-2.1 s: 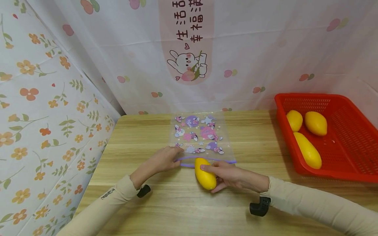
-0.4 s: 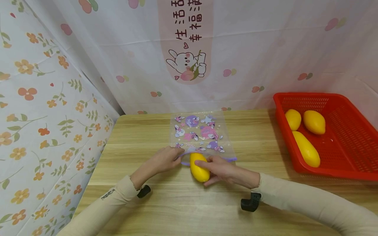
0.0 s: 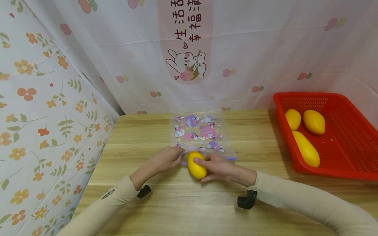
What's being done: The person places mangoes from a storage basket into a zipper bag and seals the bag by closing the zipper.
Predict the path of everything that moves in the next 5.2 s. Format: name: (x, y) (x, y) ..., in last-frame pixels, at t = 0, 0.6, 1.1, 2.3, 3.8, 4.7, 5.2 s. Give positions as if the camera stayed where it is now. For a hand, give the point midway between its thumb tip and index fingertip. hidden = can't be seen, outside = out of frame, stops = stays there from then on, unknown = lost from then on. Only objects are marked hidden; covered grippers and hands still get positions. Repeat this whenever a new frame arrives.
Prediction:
small yellow mango: (197, 165) (195, 164) (194, 163) (193, 162) (191, 159) (192, 153) (192, 150)
right hand: (198, 163) (197, 162) (197, 161) (197, 161) (196, 160) (195, 153) (196, 153)

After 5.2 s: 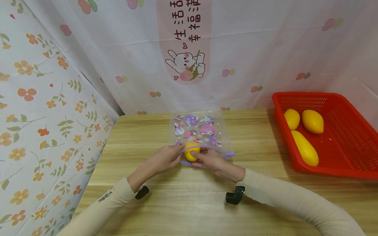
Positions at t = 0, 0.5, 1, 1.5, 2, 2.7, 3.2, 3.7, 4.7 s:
right hand: (196, 152) (196, 156) (199, 161) (204, 169) (216, 170) (233, 169) (251, 157) (269, 132) (308, 113)

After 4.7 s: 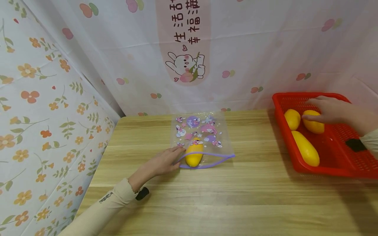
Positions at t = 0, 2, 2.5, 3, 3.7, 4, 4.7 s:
long yellow mango: (306, 149) (306, 150) (308, 144) (310, 138) (304, 126) (300, 123) (296, 118)
right hand: (308, 114) (305, 141) unknown

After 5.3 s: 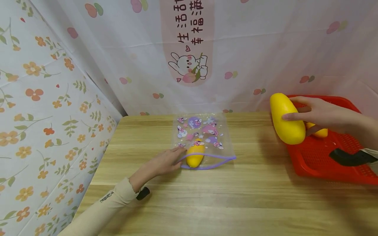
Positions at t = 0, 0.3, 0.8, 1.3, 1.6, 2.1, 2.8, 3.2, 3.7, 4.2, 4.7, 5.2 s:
long yellow mango: (287, 119) (280, 122) (272, 126) (266, 135) (260, 139) (252, 146) (246, 153) (243, 158) (242, 162) (241, 164) (237, 170) (233, 174)
right hand: (287, 110) (281, 112) (271, 117) (265, 126) (258, 131) (250, 138) (243, 145) (241, 150) (240, 154) (239, 155) (235, 161) (231, 166)

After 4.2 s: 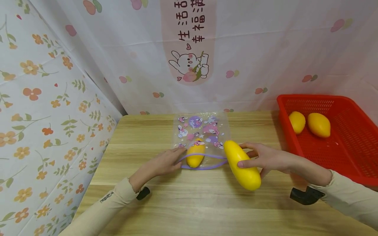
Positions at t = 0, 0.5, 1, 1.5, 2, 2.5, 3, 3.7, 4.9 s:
long yellow mango: (242, 165) (238, 171) (235, 176) (228, 184) (220, 184) (214, 180) (213, 177) (213, 175) (211, 172)
right hand: (240, 156) (236, 162) (233, 167) (225, 172) (218, 174) (213, 170) (211, 165) (213, 166) (213, 168)

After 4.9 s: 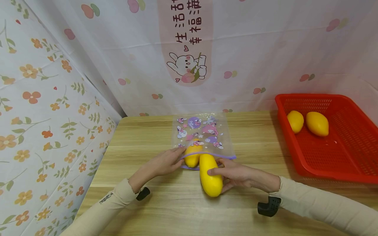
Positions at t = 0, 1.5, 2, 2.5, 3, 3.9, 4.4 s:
long yellow mango: (210, 172) (208, 169) (207, 173) (205, 173) (205, 168) stops

